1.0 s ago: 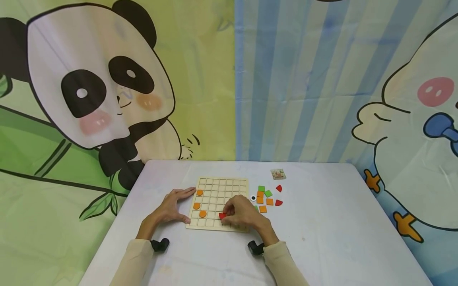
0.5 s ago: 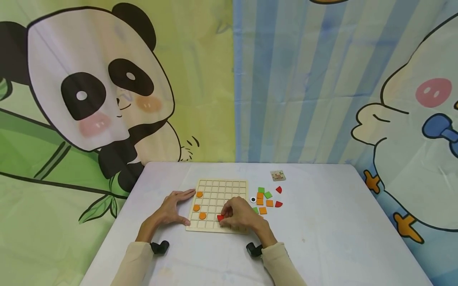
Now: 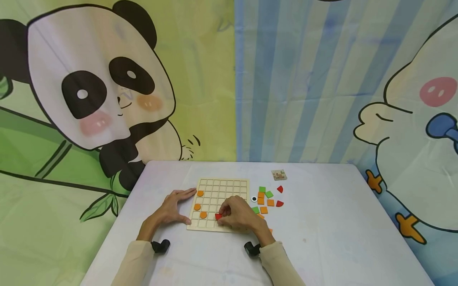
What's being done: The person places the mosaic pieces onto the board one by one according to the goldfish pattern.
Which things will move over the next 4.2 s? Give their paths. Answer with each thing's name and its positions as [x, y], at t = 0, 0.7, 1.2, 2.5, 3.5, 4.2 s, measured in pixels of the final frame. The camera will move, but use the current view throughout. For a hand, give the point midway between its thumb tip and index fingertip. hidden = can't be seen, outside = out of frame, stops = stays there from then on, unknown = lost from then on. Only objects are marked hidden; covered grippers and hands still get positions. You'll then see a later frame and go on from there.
right hand: [217, 221] [211, 218] [209, 217] [210, 217] [234, 204] [251, 200]

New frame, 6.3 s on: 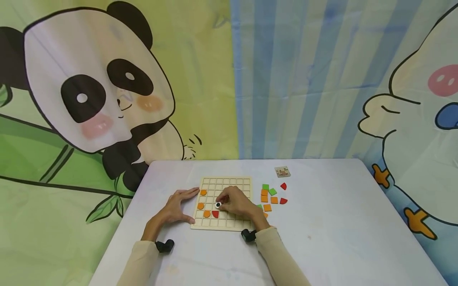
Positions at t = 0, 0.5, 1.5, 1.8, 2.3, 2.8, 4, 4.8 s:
orange square tile: [274, 200] [274, 200] [274, 200] [274, 200] [274, 200] [273, 200] [254, 197] [228, 197]
right hand: [216, 206] [214, 205] [241, 199] [260, 195] [272, 201] [274, 203] [253, 200] [226, 200]

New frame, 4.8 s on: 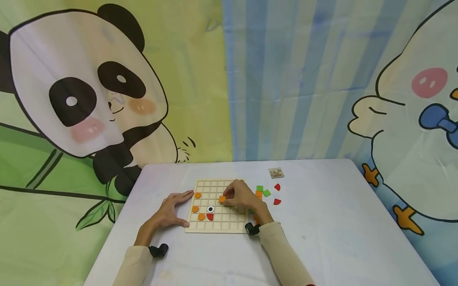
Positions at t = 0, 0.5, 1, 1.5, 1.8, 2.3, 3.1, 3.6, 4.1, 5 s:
orange square tile: [223, 199] [213, 200] stops
red quarter-circle tile: [278, 187] [278, 187] [278, 187] [278, 187] [278, 187] [278, 187] [277, 187] [277, 187] [276, 187] [253, 184]
right hand: [221, 202] [212, 202] [211, 202] [215, 199] [227, 196] [252, 194] [277, 189] [275, 189] [274, 189] [251, 185]

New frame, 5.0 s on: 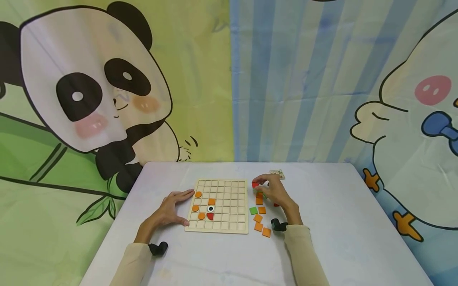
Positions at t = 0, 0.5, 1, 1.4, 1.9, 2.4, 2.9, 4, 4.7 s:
red quarter-circle tile: [255, 185] [241, 185] [229, 191] [224, 192] [219, 193] [215, 193] stops
right hand: [252, 186] [238, 187] [226, 192] [222, 193] [216, 194] [212, 194] [211, 194] [218, 189] [249, 191]

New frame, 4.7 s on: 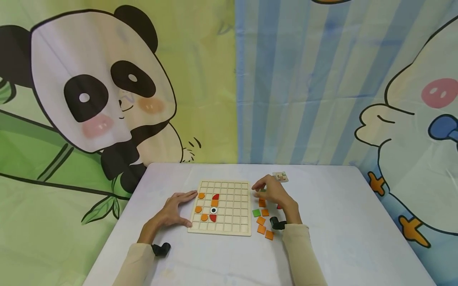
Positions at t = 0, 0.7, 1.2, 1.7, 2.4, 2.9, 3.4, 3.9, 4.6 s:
orange square tile: [265, 212] [265, 212] [265, 213] [266, 210] [242, 213] [225, 218] [220, 219] stops
right hand: [252, 193] [265, 212] [266, 215] [265, 213] [243, 216] [225, 220] [219, 222] [218, 220] [237, 206]

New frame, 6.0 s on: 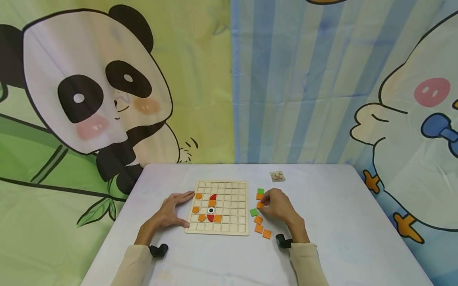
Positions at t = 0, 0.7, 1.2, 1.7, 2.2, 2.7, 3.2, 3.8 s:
orange square tile: [260, 205] [243, 207] [230, 210] [221, 211] stops
right hand: [259, 208] [241, 210] [228, 213] [219, 212] [217, 211] [217, 211] [222, 208] [252, 205]

